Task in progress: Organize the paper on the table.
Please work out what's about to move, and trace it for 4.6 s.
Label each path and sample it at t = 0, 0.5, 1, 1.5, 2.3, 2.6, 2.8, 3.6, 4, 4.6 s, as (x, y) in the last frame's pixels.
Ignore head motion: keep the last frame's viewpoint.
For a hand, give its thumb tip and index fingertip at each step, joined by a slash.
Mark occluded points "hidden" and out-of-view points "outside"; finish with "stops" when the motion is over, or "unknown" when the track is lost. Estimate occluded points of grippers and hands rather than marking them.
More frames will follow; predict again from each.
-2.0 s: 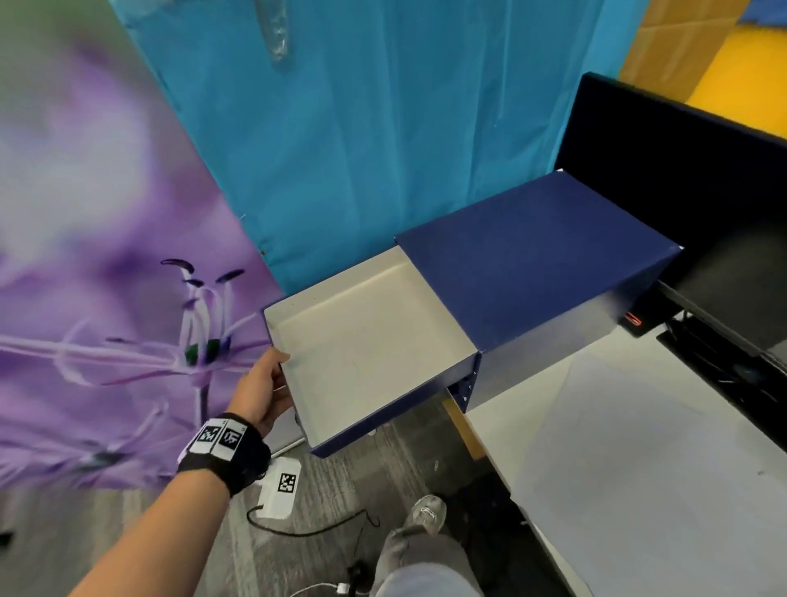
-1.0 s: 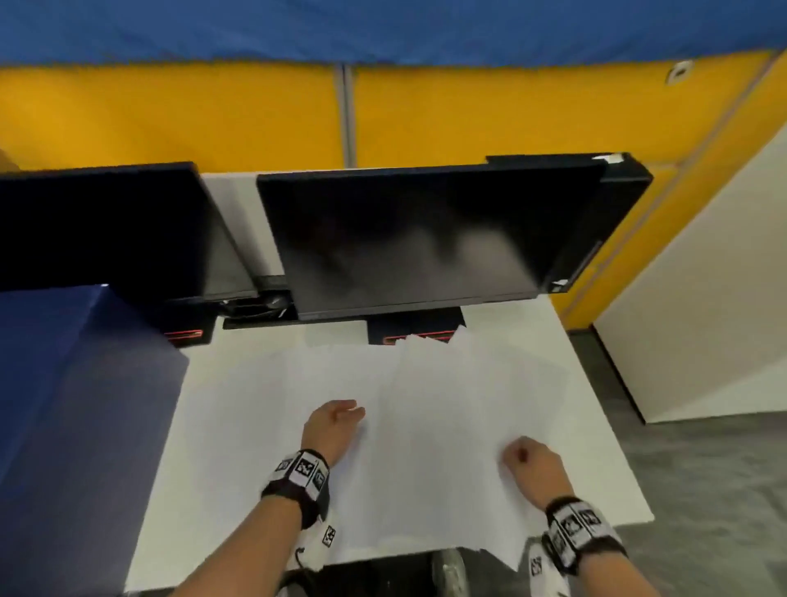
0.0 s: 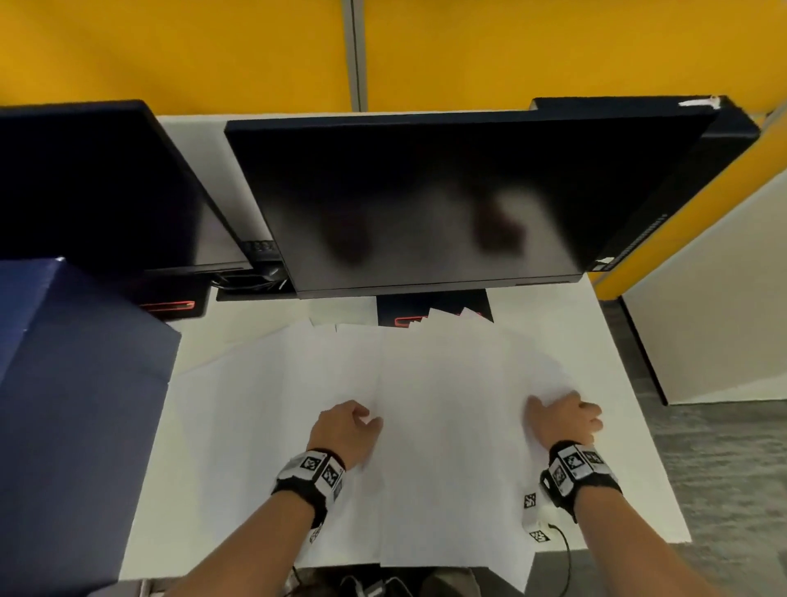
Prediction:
stack of white paper sheets: (406, 437) (398, 452) (411, 437) (369, 442) (306, 448) (285, 386) (329, 435) (375, 471) (365, 486) (331, 481)
left hand: (378, 416)/(369, 413) (382, 466)/(377, 474) (399, 385)/(380, 371) (373, 406)/(367, 389) (209, 385)/(196, 380) (188, 363)/(177, 356) (301, 383)/(290, 378) (349, 453)/(318, 437) (301, 412)/(279, 413) (263, 409)/(243, 416)
right hand: (535, 402)/(572, 404) (512, 460)/(538, 452) (486, 375)/(497, 365) (486, 398)/(501, 383) (439, 433)/(484, 401) (388, 405)/(426, 361) (389, 401)/(406, 380) (455, 463)/(473, 458) (433, 429)/(480, 414) (403, 410)/(435, 396)

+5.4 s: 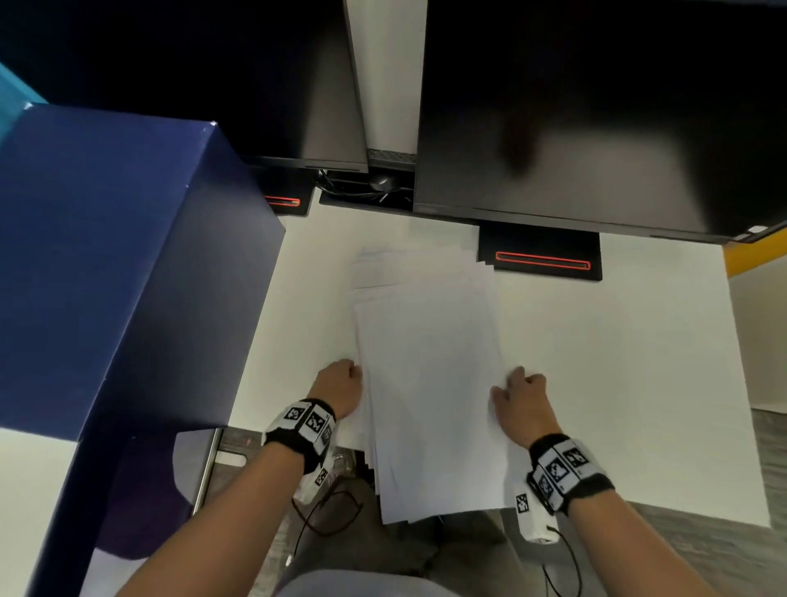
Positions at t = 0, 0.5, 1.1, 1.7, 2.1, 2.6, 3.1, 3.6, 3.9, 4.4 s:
stack of white paper sheets: (430, 384) (429, 382) (424, 366) (426, 365) (424, 370) (424, 373) (426, 373) (425, 381) (459, 287) (466, 300)
left hand: (355, 364)/(354, 374) (355, 391)/(356, 399) (360, 297)/(339, 296) (385, 330)/(357, 322) (354, 377)/(351, 404) (347, 386)/(343, 413) (418, 341)/(359, 337) (399, 360)/(390, 350) (398, 307)/(395, 298) (417, 302)/(406, 277)
right hand: (499, 389)/(512, 381) (501, 418)/(502, 422) (493, 314)/(511, 312) (470, 354)/(484, 351) (486, 413)/(492, 415) (497, 417)/(505, 440) (435, 344)/(490, 337) (457, 372)/(464, 351) (503, 320)/(507, 301) (513, 314)/(527, 286)

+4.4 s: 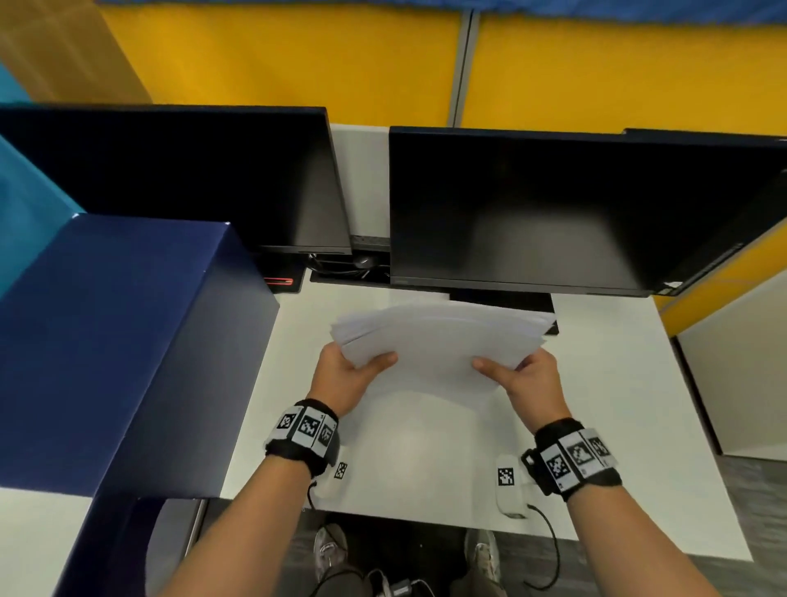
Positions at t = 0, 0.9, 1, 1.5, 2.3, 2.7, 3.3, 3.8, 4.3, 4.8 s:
stack of white paper sheets: (437, 351) (446, 338) (451, 344) (452, 337) (447, 333) (451, 329) (458, 340) (447, 338) (465, 346) (470, 371)
left hand: (396, 355)/(386, 334) (413, 334)/(386, 306) (401, 305)/(379, 281) (399, 281)/(375, 256) (412, 328)/(400, 309) (408, 330)/(398, 309) (401, 279)/(386, 270) (416, 319)/(401, 316) (365, 347)/(354, 325) (407, 367)/(399, 347)
right hand: (476, 360)/(485, 337) (487, 343)/(503, 323) (515, 320)/(517, 309) (519, 286)/(528, 281) (484, 340)/(494, 322) (489, 340)/(500, 323) (519, 286)/(519, 297) (512, 334)/(522, 319) (541, 336)/(547, 320) (532, 387)/(543, 375)

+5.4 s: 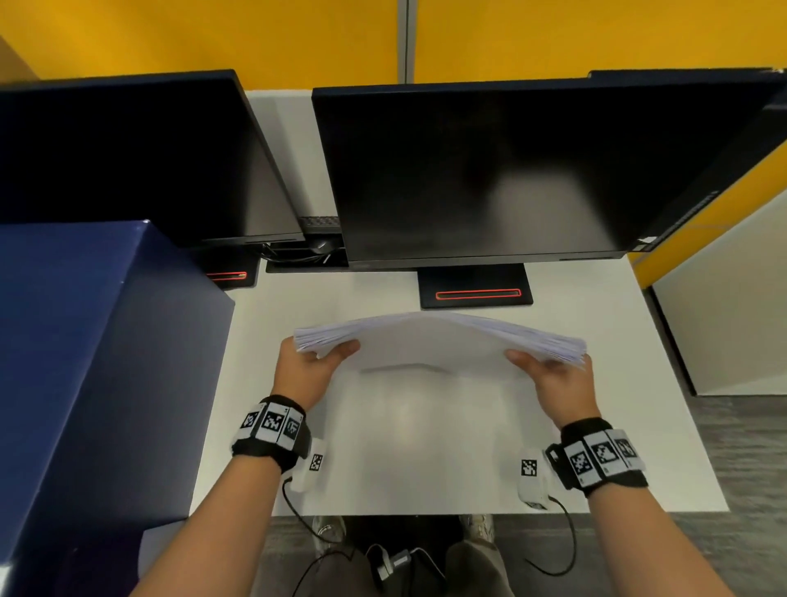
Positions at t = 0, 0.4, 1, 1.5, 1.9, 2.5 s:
stack of white paper sheets: (433, 341) (431, 356) (431, 348) (432, 347) (434, 348) (416, 348)
left hand: (354, 344)/(347, 337) (326, 322)/(337, 326) (355, 341)/(347, 335) (357, 340)/(347, 334) (353, 328)/(345, 323) (411, 308)/(400, 287)
right hand: (508, 352)/(521, 349) (518, 348)/(519, 339) (502, 359)/(509, 345) (500, 355)/(513, 340) (538, 327)/(520, 340) (443, 329)/(445, 332)

